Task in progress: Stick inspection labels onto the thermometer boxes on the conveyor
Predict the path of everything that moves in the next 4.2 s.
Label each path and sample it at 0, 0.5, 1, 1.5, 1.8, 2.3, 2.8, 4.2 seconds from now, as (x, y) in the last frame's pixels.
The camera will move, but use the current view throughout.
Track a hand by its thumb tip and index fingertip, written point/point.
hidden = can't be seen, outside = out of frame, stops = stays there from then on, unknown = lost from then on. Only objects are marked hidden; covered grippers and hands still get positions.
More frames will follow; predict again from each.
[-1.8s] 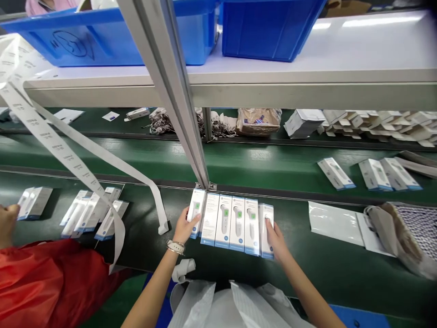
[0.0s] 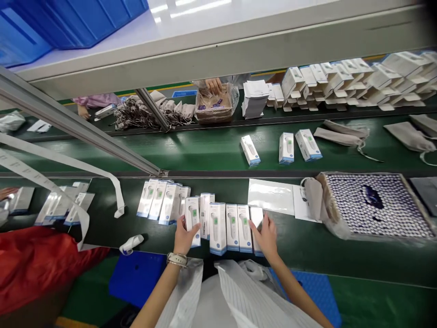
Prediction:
row of white and blue thermometer boxes: (225, 227) (227, 225) (226, 226) (231, 227) (234, 225) (237, 226) (238, 227) (227, 228)
left hand: (198, 222)/(187, 214) (224, 240)/(208, 219) (209, 227)/(206, 214) (206, 211)/(198, 198) (206, 203)/(199, 193) (188, 209)/(188, 200) (225, 228)/(215, 208) (196, 225)/(203, 223)
right hand: (252, 221)/(262, 211) (237, 222)/(233, 210) (233, 226)/(246, 211) (233, 224)/(245, 210) (235, 224)/(245, 210) (234, 224)/(251, 211) (232, 222)/(246, 208) (251, 225)/(261, 215)

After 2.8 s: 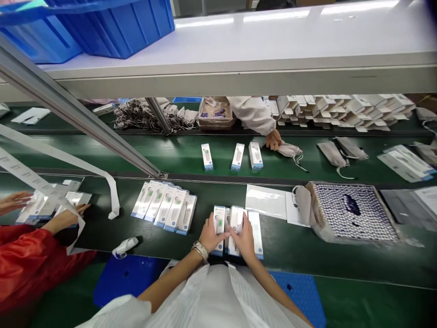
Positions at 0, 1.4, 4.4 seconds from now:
row of white and blue thermometer boxes: (236, 229) (226, 230) (164, 208)
left hand: (223, 229)/(213, 211) (196, 227)/(202, 225) (117, 222)/(118, 215)
right hand: (230, 225)/(244, 211) (248, 227)/(256, 218) (201, 198)/(213, 196)

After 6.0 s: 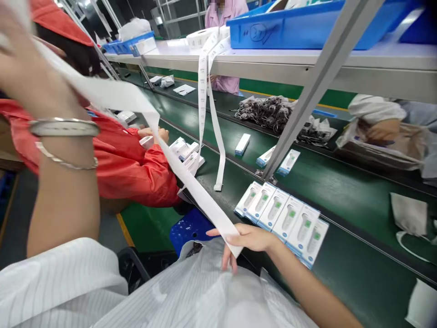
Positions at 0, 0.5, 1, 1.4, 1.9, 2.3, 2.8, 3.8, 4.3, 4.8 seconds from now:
short strip of white QC labels: (154, 128) (251, 253) outside (229, 249) (243, 191) (245, 192) (248, 197) (246, 194) (246, 189) (268, 181)
right hand: (227, 238)/(207, 235) (255, 193)/(227, 201) (236, 306)/(232, 305) (228, 237)/(227, 215) (251, 181)/(247, 189) (267, 188)/(269, 184) (271, 175)/(265, 178) (271, 173)/(269, 177) (275, 191)/(273, 186) (277, 181)/(275, 185)

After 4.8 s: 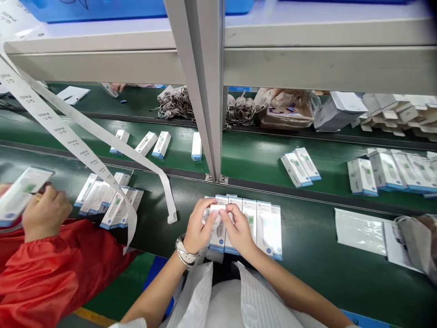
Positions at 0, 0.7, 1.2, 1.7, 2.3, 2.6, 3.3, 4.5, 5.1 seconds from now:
short strip of white QC labels: (214, 219) (223, 215) (222, 216) (218, 222) (232, 223) (238, 217) (240, 214) (255, 223) (259, 219)
left hand: (215, 214)/(216, 202) (224, 200)/(225, 209) (223, 196)/(222, 206) (218, 199)/(219, 208) (229, 214)/(222, 228) (238, 207)/(238, 214) (242, 198)/(241, 207) (253, 216)/(252, 213) (259, 207)/(259, 216)
right hand: (223, 212)/(224, 216) (235, 201)/(232, 198) (235, 207)/(224, 199) (227, 197)/(223, 191) (235, 222)/(236, 219) (241, 208)/(243, 212) (250, 205)/(241, 190) (262, 216)/(257, 210) (262, 208)/(263, 217)

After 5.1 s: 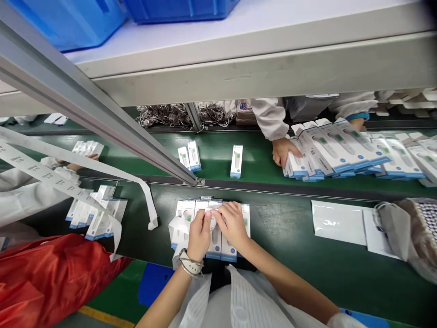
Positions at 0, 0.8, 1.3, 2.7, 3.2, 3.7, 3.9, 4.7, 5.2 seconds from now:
row of white and blue thermometer boxes: (215, 231) (215, 231) (215, 231) (215, 231) (215, 231) (215, 231) (210, 227) (205, 229) (206, 230)
short strip of white QC labels: (212, 223) (212, 222) (216, 224) (192, 240) (181, 258) (163, 287) (159, 268) (170, 271) outside
left hand: (210, 212)/(212, 220) (213, 203)/(213, 215) (215, 213)/(215, 224) (233, 204)/(232, 214) unknown
right hand: (216, 212)/(218, 221) (224, 211)/(216, 201) (224, 216)/(219, 206) (238, 212)/(229, 205) unknown

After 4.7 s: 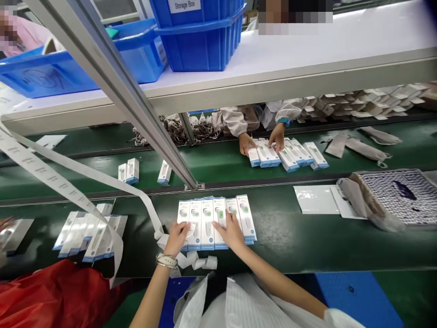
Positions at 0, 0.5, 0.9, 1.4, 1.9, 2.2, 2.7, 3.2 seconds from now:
row of white and blue thermometer boxes: (213, 221) (214, 221) (214, 221) (214, 221) (214, 221) (214, 221) (213, 224) (220, 229)
short strip of white QC labels: (188, 260) (245, 275) (280, 214) (266, 218) (253, 222) (254, 219) (239, 225) outside
left hand: (190, 222)/(190, 232) (246, 248)/(241, 266) (279, 205)/(277, 207) (259, 200)/(262, 208) (245, 195)/(247, 199) (244, 195)/(244, 203) (238, 211)/(235, 226) (81, 301)/(98, 301)
right hand: (215, 221)/(223, 209) (263, 209)/(255, 208) (284, 204)/(279, 205) (264, 201)/(268, 209) (254, 194)/(247, 191) (251, 200)/(243, 196) (250, 208)/(242, 195) (243, 215)/(243, 209)

